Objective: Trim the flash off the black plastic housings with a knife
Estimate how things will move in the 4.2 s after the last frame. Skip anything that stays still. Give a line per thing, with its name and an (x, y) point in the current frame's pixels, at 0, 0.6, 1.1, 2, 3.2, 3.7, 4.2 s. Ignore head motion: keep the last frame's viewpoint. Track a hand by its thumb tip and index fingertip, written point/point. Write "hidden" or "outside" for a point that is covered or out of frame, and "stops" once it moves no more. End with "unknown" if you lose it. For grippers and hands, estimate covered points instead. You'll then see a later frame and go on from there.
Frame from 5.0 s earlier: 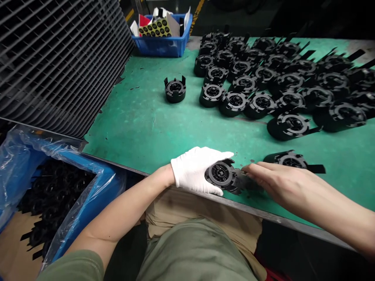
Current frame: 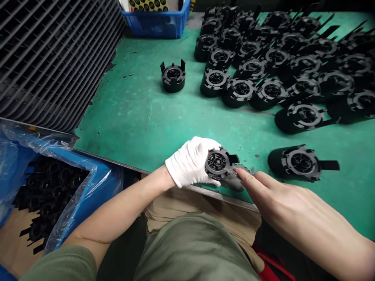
black plastic housing: (219, 163) (219, 164) (219, 156) (225, 167) (228, 169) stops
metal trimming knife: (236, 169) (236, 170) (257, 160) (258, 174) (248, 179) (249, 175) hidden
left hand: (231, 191)/(222, 158) (232, 191)/(222, 158) (228, 181)/(214, 150) (234, 194)/(228, 149) (235, 194)/(232, 152) stops
right hand: (275, 200)/(235, 167) (275, 199)/(232, 167) (264, 171)/(244, 160) (264, 185)/(251, 169) (276, 194)/(246, 174) (280, 189)/(251, 173) unknown

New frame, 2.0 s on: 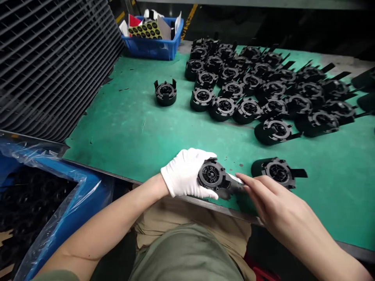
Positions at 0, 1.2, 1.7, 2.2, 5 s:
metal trimming knife: (240, 181) (232, 186) (232, 182) hidden (229, 184)
right hand: (246, 191)/(234, 177) (255, 199)/(230, 181) (259, 195)/(234, 181) unknown

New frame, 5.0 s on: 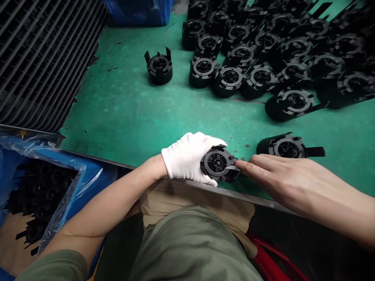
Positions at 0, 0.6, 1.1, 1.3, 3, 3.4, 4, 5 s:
metal trimming knife: (236, 167) (245, 174) (235, 178) (236, 178) (240, 171) (239, 170) (237, 169) (246, 189)
left hand: (218, 186)/(223, 147) (240, 198)/(217, 162) (245, 192)/(215, 166) (241, 188)/(216, 163) (212, 180)/(238, 142) (217, 183)/(238, 140) (216, 178)/(236, 142) (235, 199)/(213, 156)
right hand: (261, 171)/(238, 162) (248, 193)/(241, 167) (255, 198)/(236, 176) (258, 199)/(237, 177) (266, 184)/(239, 167) unknown

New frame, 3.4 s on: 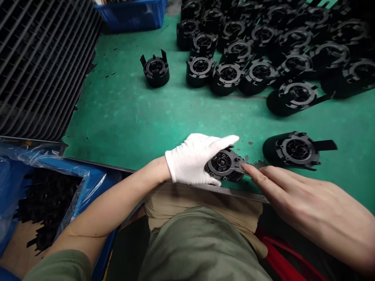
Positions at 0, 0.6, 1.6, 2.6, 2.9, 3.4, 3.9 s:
black plastic housing: (223, 163) (222, 163) (222, 166) (222, 168) (224, 166) (227, 168) (227, 170)
metal trimming knife: (242, 169) (239, 168) (251, 188) (251, 182) (276, 179) (262, 204) (254, 196)
left hand: (220, 183)/(239, 138) (219, 178)/(237, 140) (240, 199)/(214, 155) (228, 184)/(221, 150) (225, 188)/(235, 142) (233, 193)/(241, 147) (248, 205)/(231, 155)

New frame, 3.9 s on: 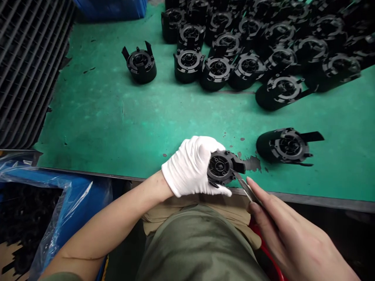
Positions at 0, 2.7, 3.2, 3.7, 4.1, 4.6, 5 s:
metal trimming knife: (249, 192) hidden hidden (254, 188) (242, 187) (243, 183) (241, 183)
left hand: (243, 202)/(224, 151) (225, 195)/(241, 150) (223, 195)/(239, 152) (247, 209)/(213, 163) (250, 197)/(219, 156) (247, 192)/(222, 157) (244, 190)/(219, 158)

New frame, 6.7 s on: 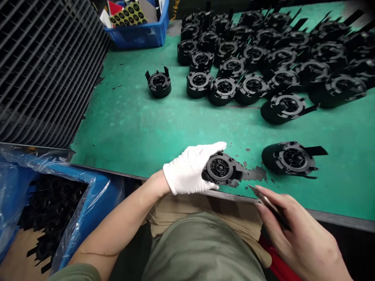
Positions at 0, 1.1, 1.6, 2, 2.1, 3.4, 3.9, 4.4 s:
black plastic housing: (220, 169) (182, 125) (198, 157) (194, 154) (192, 155) (191, 168) stops
metal trimming knife: (268, 203) (288, 199) (291, 202) (265, 193) (260, 191) (230, 175) (215, 176) (208, 179)
left hand: (220, 190)/(225, 146) (210, 162)/(167, 85) (205, 160)/(199, 137) (207, 177)/(186, 136) (206, 178)/(187, 136) (200, 186)/(199, 144) (206, 189)/(196, 147) (203, 188)/(192, 152)
right hand: (261, 208)/(257, 189) (270, 198)/(266, 186) (287, 201)/(280, 188) unknown

